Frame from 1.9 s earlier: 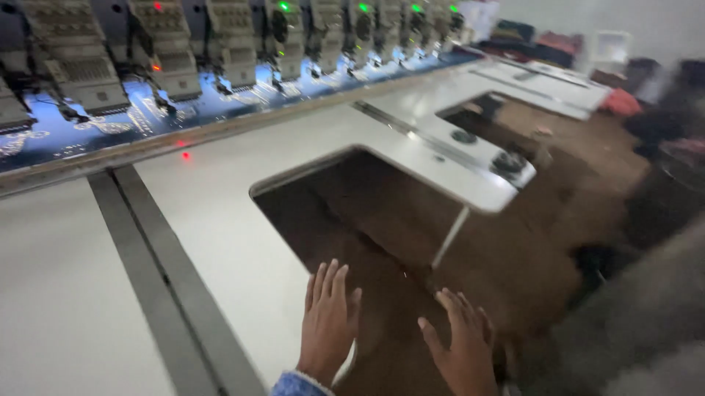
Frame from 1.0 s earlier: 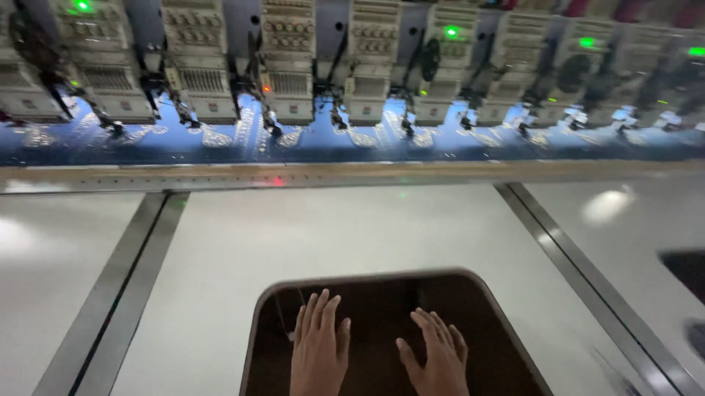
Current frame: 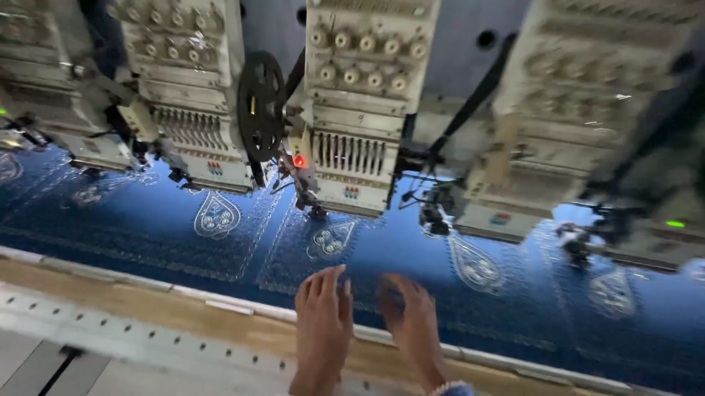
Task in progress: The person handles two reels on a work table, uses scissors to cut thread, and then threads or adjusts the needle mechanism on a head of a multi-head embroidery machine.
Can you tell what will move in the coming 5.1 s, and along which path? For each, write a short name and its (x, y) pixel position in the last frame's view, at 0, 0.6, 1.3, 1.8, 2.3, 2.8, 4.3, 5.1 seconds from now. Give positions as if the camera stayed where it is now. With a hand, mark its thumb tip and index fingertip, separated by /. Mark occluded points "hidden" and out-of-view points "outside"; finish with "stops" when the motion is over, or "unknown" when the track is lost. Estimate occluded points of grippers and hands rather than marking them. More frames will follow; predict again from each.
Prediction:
thin white embroidery thread: hidden (359, 218) (365, 222) (364, 245) (365, 231) (364, 231) (364, 249) (357, 234)
left hand: (347, 289)/(343, 271) (356, 222)/(357, 220) (369, 229)/(371, 233) (369, 228)/(369, 225) (358, 246)/(369, 248) (353, 239)/(358, 236) (362, 247)/(366, 247) (353, 237)/(355, 234)
right hand: (381, 298)/(382, 278) (363, 219)/(367, 222) (365, 221)/(368, 225) (371, 254)/(366, 251) (369, 228)/(376, 228) (364, 226)/(365, 224) (364, 257)/(361, 227) (362, 233)/(359, 234)

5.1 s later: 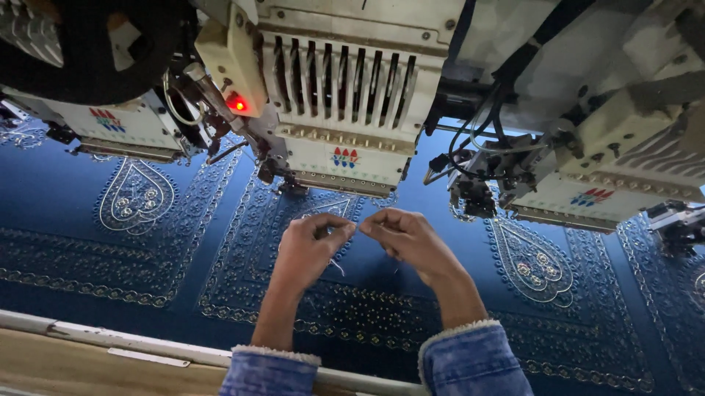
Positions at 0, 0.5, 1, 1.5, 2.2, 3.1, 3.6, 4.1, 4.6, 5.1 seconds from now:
thin white embroidery thread: (357, 228) (358, 225) (355, 224) (356, 228) (349, 227) (383, 204) (376, 206) stops
left hand: (350, 234)/(353, 226) (348, 216)/(358, 244) (344, 211)/(354, 240) (349, 227)/(354, 231) (335, 217)/(348, 221) (365, 228)/(372, 202) (362, 223)/(367, 200) stops
right hand: (365, 227)/(360, 227) (367, 228)/(362, 226) (366, 227)/(362, 228) (363, 229)/(359, 228) (352, 230)/(352, 225) (388, 210)/(391, 207) (382, 214)/(384, 208) stops

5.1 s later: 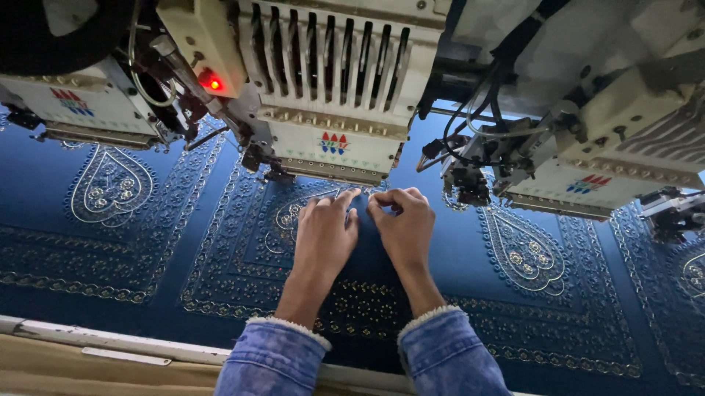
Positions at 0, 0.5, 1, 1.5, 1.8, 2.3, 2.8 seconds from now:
left hand: (353, 213)/(357, 189) (353, 213)/(357, 189) (353, 212)/(357, 190) (353, 212)/(357, 190) (353, 212)/(356, 190) (354, 211)/(357, 189) (351, 198)/(351, 191)

